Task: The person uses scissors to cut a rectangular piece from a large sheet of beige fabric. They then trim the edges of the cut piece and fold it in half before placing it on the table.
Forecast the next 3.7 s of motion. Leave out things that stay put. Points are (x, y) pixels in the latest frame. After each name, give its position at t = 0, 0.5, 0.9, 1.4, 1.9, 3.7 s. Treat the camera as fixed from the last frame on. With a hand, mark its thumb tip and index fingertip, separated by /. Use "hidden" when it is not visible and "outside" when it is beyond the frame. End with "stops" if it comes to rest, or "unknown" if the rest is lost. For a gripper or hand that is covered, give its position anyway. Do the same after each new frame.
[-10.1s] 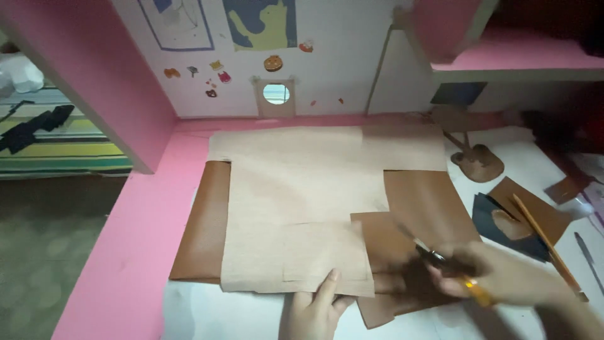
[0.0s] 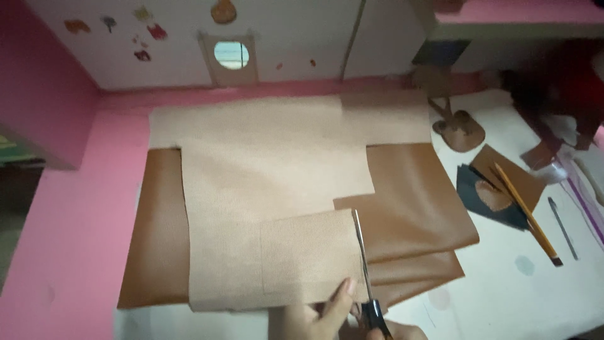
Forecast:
orange-handled scissors: hidden (437, 239) (447, 244) (457, 218) (481, 221) (408, 216)
left hand: (347, 284)/(345, 285) (346, 282)/(331, 264) unknown

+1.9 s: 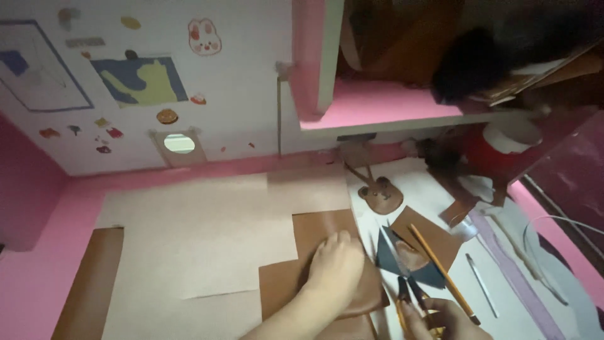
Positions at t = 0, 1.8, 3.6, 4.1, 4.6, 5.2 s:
orange-handled scissors: (407, 278) (332, 276) (309, 308) (327, 299) (350, 339) outside
left hand: (348, 285)/(351, 258) outside outside outside/(243, 339) outside outside
right hand: (408, 305)/(419, 310) (411, 244)/(417, 246) outside/(277, 327) outside outside outside

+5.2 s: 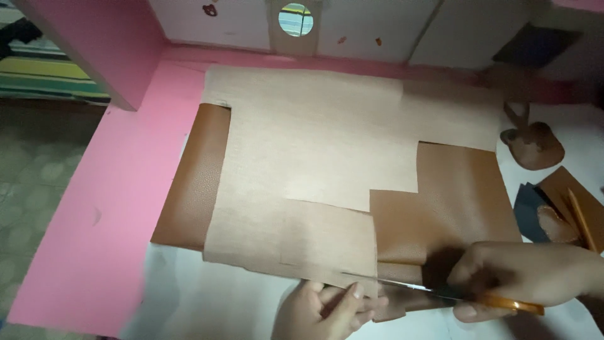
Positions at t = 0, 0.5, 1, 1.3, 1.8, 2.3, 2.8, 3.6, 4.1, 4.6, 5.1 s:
orange-handled scissors: (429, 290) (430, 285) (432, 286) (433, 287) (436, 288) (441, 289) (425, 285) (413, 282) (414, 284) (403, 284) (393, 280)
left hand: (360, 284)/(360, 280) (363, 287)/(363, 285) (364, 286)/(367, 286) (364, 287)/(369, 284) (366, 289)/(371, 286) (358, 279)/(367, 281) (361, 281)/(372, 290) (358, 280)/(376, 287) (353, 278)/(370, 284) (354, 279)/(372, 299) (345, 279)/(367, 290)
right hand: (458, 316)/(499, 302) (446, 310)/(483, 296) (446, 313)/(481, 294) (445, 313)/(486, 296) (454, 313)/(495, 297) (462, 314)/(497, 301) (445, 305)/(479, 292) (436, 303)/(472, 291) (439, 308)/(474, 292) (429, 303)/(463, 288) (412, 297)/(447, 290)

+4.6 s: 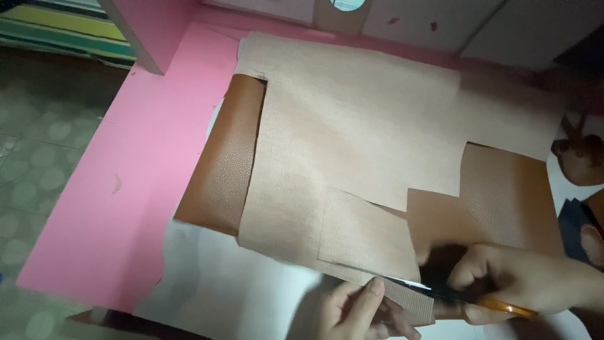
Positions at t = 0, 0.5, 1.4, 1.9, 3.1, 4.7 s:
orange-handled scissors: (428, 289) (419, 285) (415, 283) (407, 282) (398, 277) (349, 288)
narrow beige fabric strip: hidden hidden hidden hidden (359, 277) (323, 305)
left hand: (381, 280)/(398, 302) (373, 279)/(394, 292) (369, 278)/(385, 302) (372, 278)/(391, 308) (345, 271)/(365, 300) (326, 284)/(325, 317)
right hand: (463, 315)/(495, 302) (449, 307)/(481, 303) (438, 312)/(482, 298) (434, 309)/(469, 301) (426, 305)/(461, 295) (375, 288)/(364, 293)

